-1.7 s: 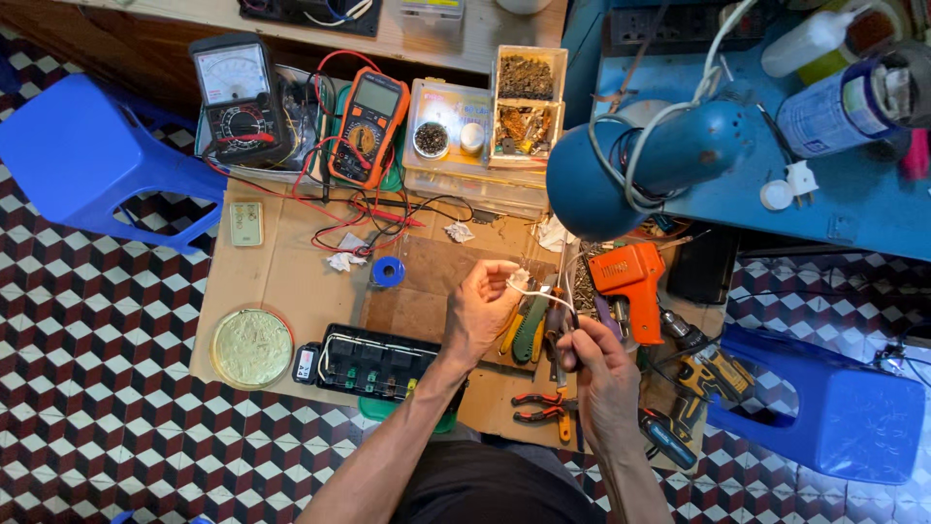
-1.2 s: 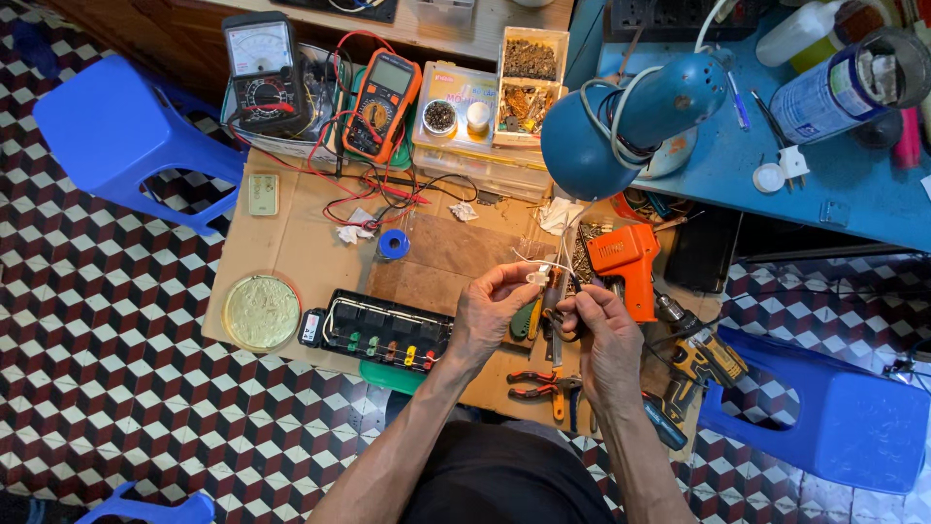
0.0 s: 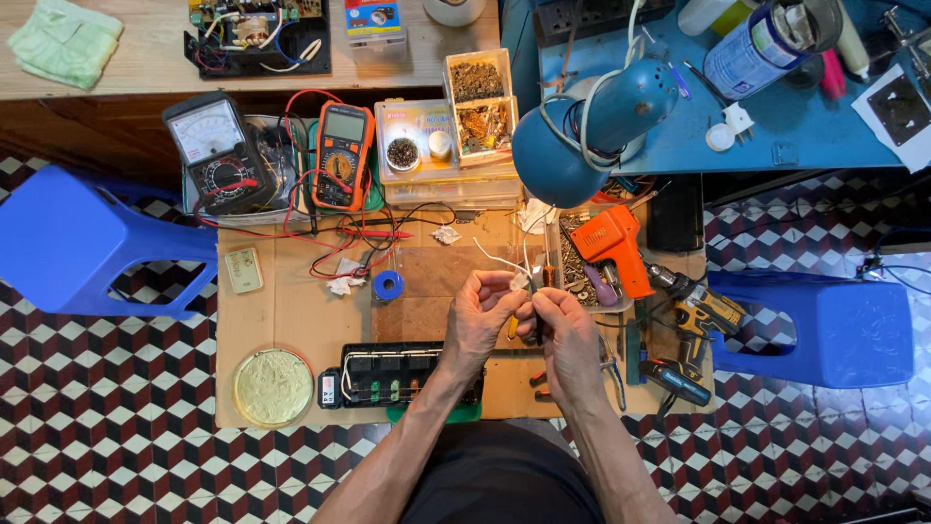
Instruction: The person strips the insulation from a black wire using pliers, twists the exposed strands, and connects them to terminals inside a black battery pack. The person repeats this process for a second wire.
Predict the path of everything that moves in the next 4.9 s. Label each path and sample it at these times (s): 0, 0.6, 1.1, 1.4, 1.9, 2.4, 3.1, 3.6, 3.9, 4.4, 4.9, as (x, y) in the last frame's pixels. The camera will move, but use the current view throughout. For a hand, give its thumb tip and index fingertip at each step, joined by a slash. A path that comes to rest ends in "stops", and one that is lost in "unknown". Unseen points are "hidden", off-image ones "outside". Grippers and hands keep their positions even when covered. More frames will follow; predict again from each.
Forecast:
black cable with white connector and leads: (524, 281) (536, 262) (532, 263) (534, 262) (535, 264) (529, 268) (530, 265) (529, 268) (533, 273) (535, 279) (526, 276)
left hand: (517, 295)/(509, 280) (514, 266)/(512, 251) (514, 268)/(515, 258) (515, 268)/(514, 256) (518, 270)/(520, 252) (521, 272)/(521, 254) (518, 269)/(521, 253) (518, 265)/(522, 253) (525, 277)/(531, 256) (525, 271)/(537, 265) (517, 268)/(525, 266)
right hand: (543, 297)/(535, 295) (553, 274)/(545, 272) (550, 277)/(542, 276) (557, 275)/(550, 278) (558, 284)/(553, 287) (548, 289)/(542, 293) (546, 284)/(544, 289) (547, 285)/(540, 290) (555, 284)/(554, 297) (557, 288)/(556, 301) (541, 291)/(538, 297)

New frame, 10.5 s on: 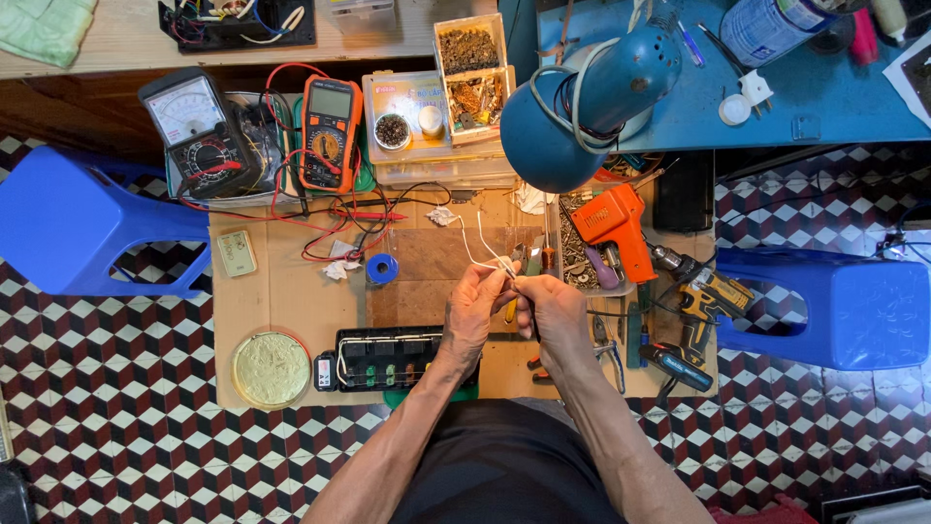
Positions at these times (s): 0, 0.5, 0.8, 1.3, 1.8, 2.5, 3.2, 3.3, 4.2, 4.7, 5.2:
left hand: (498, 274)/(507, 265) (502, 277)/(505, 269) (510, 280)/(513, 272) (513, 276)/(516, 265) (513, 279)/(520, 259) (518, 282)/(524, 261) (512, 280)/(516, 263) (507, 275)/(514, 260) (502, 280)/(508, 269) (508, 280)/(514, 272) (510, 282)/(516, 276)
right hand: (521, 280)/(519, 291) (519, 280)/(515, 294) (525, 280)/(520, 293) (530, 278)/(528, 292) (537, 277)/(533, 292) (539, 284)/(532, 295) (530, 280)/(528, 295) (528, 279)/(525, 295) (514, 278)/(523, 276) (520, 273)/(522, 268) (535, 266)/(533, 268)

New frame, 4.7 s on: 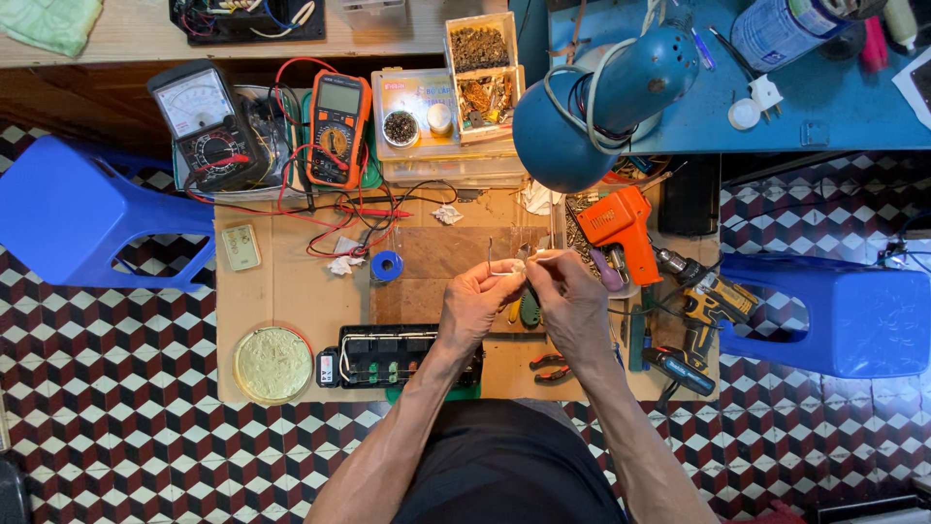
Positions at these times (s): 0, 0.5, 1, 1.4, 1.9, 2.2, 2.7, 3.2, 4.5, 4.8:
right hand: (528, 269)/(531, 264) (543, 262)/(541, 264) (532, 290)/(527, 293) (525, 282)/(525, 296) (529, 281)/(530, 296) (532, 277)/(529, 293) (532, 274)/(526, 289) (526, 276)/(523, 293) (528, 267)/(528, 272) (534, 266)/(531, 270)

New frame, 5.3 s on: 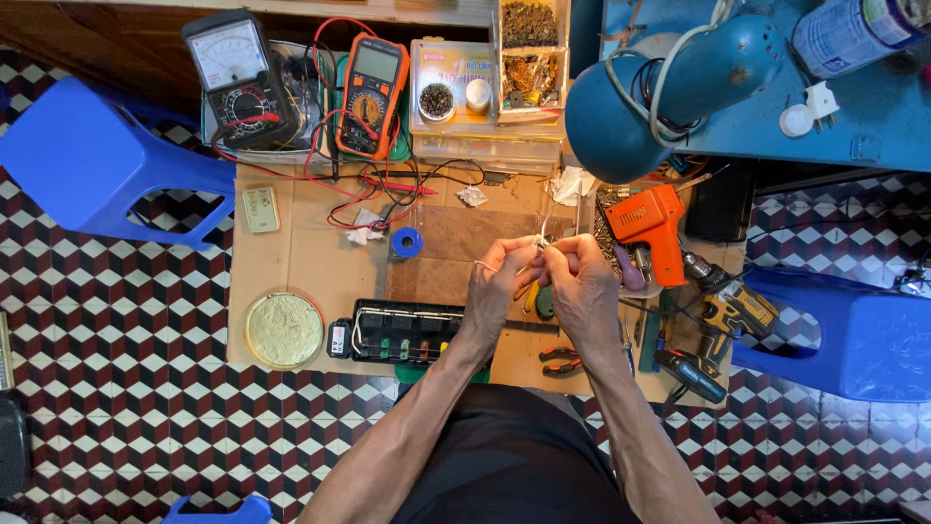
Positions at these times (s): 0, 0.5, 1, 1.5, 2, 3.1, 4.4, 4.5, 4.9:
black cable with white connector and leads: (541, 245) (546, 253) (542, 262) (548, 277) (535, 287) (546, 273) (549, 222) stops
left hand: (524, 248)/(536, 244) (510, 240)/(538, 250) (533, 271)/(540, 253) (542, 288)/(551, 271) (529, 300)/(539, 282) (539, 275)/(554, 277) (538, 213)/(540, 229) (537, 215)/(540, 231) (529, 217)/(532, 232)
right hand: (549, 250)/(549, 255) (560, 258)/(559, 257) (553, 273)/(555, 268) (557, 287)/(561, 275) (556, 302)/(556, 292) (565, 287)/(565, 275) (563, 226)/(563, 211) (562, 224)/(563, 211) (552, 230)/(556, 210)

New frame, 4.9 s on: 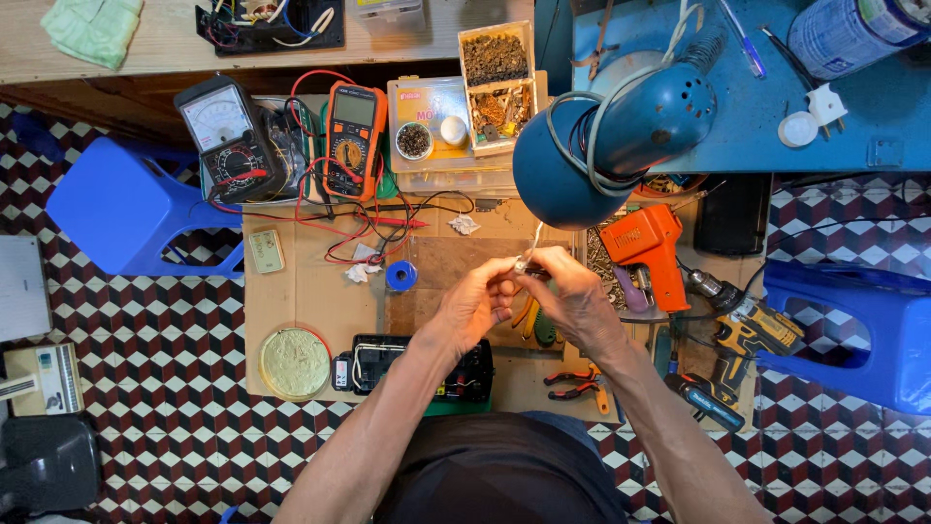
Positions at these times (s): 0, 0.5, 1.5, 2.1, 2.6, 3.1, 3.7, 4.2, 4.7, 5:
black cable with white connector and leads: (522, 265) (523, 266) (499, 282) (590, 296) (670, 375) (639, 431) (521, 271) (504, 268) stops
left hand: (508, 258)/(513, 273) (518, 274)/(524, 266) (498, 288)/(503, 282) (476, 278)/(485, 268) (477, 276)/(489, 270) (441, 261)/(449, 267) (479, 264)/(492, 265) (482, 264)/(504, 259) (483, 266)/(505, 257) (488, 260)/(514, 255)
right hand: (520, 281)/(524, 260) (526, 277)/(526, 271) (514, 295)/(509, 292) (905, 354)/(905, 359) outside outside (620, 322)/(610, 292) (519, 278)/(519, 266) (506, 275)/(512, 268) (507, 271)/(512, 265)

